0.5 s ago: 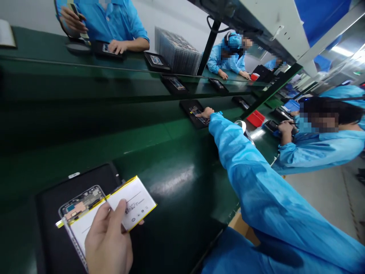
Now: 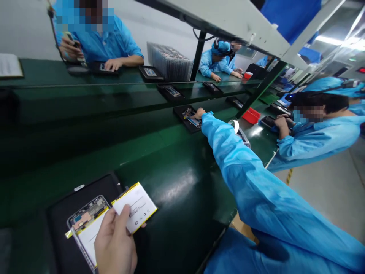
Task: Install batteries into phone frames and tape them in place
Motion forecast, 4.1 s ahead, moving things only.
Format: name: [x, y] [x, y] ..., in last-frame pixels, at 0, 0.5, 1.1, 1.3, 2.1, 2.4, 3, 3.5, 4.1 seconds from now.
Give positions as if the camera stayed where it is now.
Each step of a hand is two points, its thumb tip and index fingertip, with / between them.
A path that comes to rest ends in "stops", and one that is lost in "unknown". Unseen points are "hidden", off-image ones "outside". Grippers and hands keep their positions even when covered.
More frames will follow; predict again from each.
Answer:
white battery with yellow edges: [135, 208] [136, 199] [161, 179] [166, 182] [165, 183] [166, 184] [164, 191] [166, 192] [166, 193]
open phone frame: [192, 118] [190, 110] [173, 167] [169, 173] [165, 181] [164, 180] [162, 187] stops
left hand: [131, 204]/[127, 202] [134, 196]/[132, 195] [162, 179]/[150, 175] [166, 180]/[155, 177] [160, 182]/[150, 178] [163, 181]/[159, 180] [160, 179]/[157, 182] [162, 180]/[161, 182] [161, 179]/[160, 182]
right hand: [191, 118]/[198, 112] [192, 110]/[194, 108] [178, 164]/[178, 164] [176, 170]/[176, 168] [174, 177]/[171, 175] [170, 173]/[169, 172] [164, 179]/[164, 179] [163, 180]/[170, 180] [164, 177]/[170, 181]

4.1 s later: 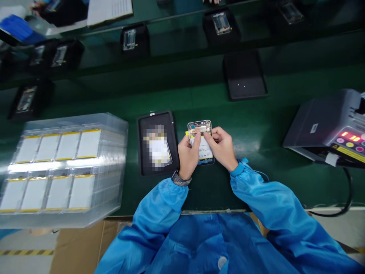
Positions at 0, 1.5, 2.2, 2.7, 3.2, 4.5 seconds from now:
white battery with yellow edges: [202, 147] [202, 148] [202, 150] [203, 148] [210, 143] [213, 147]
open phone frame: [201, 142] [201, 145] [202, 145] [203, 143] [208, 142] [211, 144]
small piece of white tape: hidden hidden hidden hidden [346, 162] [269, 165]
left hand: [202, 132]/[201, 136] [202, 135]/[200, 137] [202, 136]/[200, 139] [202, 135]/[201, 135] [211, 140]/[206, 134] [214, 141]/[209, 136]
right hand: [205, 133]/[210, 139] [204, 136]/[213, 142] [204, 136]/[214, 143] [204, 133]/[215, 142] [278, 152]/[275, 156] [276, 168]/[275, 167]

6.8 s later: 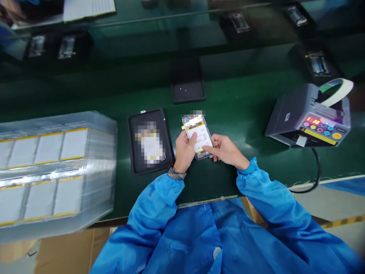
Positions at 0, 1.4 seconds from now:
white battery with yellow edges: [200, 139] [220, 120]
open phone frame: [198, 136] [221, 117]
small piece of white tape: [206, 148] [224, 133]
left hand: [199, 132]/[196, 129] [231, 112]/[220, 108]
right hand: [201, 148]/[210, 147] [218, 133]/[217, 134]

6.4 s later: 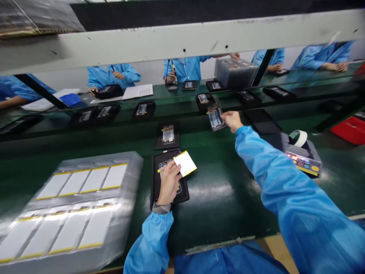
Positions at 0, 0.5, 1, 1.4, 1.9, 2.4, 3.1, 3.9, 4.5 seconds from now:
white battery with yellow edges: [185, 164] [192, 164] [197, 167] [198, 169] [199, 168] [201, 170] [198, 176] [201, 178] [200, 179]
open phone frame: [216, 119] [198, 161] [200, 163] [199, 165] [199, 166] [200, 167] [198, 173] [200, 174] [200, 175]
left hand: [183, 165]/[181, 160] [190, 163]/[187, 160] [197, 166]/[192, 163] [197, 168]/[192, 163] [197, 169]/[187, 159] [201, 170]/[193, 171] [197, 165]/[196, 169] [201, 167]/[199, 170] [201, 168]/[199, 170]
right hand: [222, 119]/[222, 119] [204, 162]/[206, 162] [205, 166]/[207, 166] [204, 169]/[206, 168] [206, 168]/[207, 167] [206, 167]/[206, 166] [201, 174]/[202, 173] [203, 168]/[206, 174] [203, 168]/[208, 175]

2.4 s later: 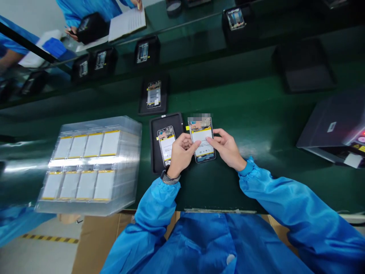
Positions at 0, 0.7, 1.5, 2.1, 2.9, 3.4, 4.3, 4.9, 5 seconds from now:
white battery with yellow edges: [202, 142] [199, 148] [202, 151] [201, 152] [204, 152] [207, 150] [211, 152] stops
open phone frame: [202, 139] [198, 145] [201, 146] [201, 148] [204, 148] [205, 149] [210, 150] stops
small piece of white tape: [353, 160] [353, 160] [353, 160] [353, 160] [353, 160] [353, 160] [349, 160] [252, 163] [230, 164]
left hand: [202, 142]/[193, 142] [198, 135]/[197, 139] [203, 139]/[201, 140] [202, 139]/[200, 140] [205, 141]/[203, 142] [206, 141]/[205, 138] [210, 145]/[209, 140] stops
right hand: [208, 140]/[210, 136] [202, 147]/[204, 144] [205, 141]/[209, 146] [204, 140]/[212, 148] [206, 139]/[216, 147] [238, 138]/[239, 141] [349, 159]/[349, 164] [255, 165]/[258, 168] [232, 165]/[235, 167]

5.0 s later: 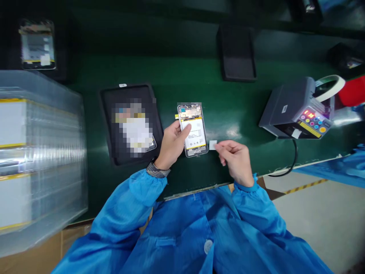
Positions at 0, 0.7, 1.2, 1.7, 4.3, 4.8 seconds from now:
white battery with yellow edges: [194, 133] [193, 134] [193, 133] [192, 134] [208, 56] [208, 56]
open phone frame: [193, 130] [192, 130] [192, 130] [192, 130] [208, 54] [208, 54]
small piece of white tape: [213, 145] [201, 145] [201, 146] [197, 147] [211, 65] [211, 65]
left hand: [194, 125]/[192, 121] [194, 125]/[192, 121] [195, 125]/[192, 121] [194, 126]/[192, 122] outside outside
right hand: [215, 145]/[216, 147] [201, 145]/[204, 149] [201, 147]/[208, 143] [193, 149]/[191, 148] [214, 112]/[212, 111] [214, 115]/[210, 115]

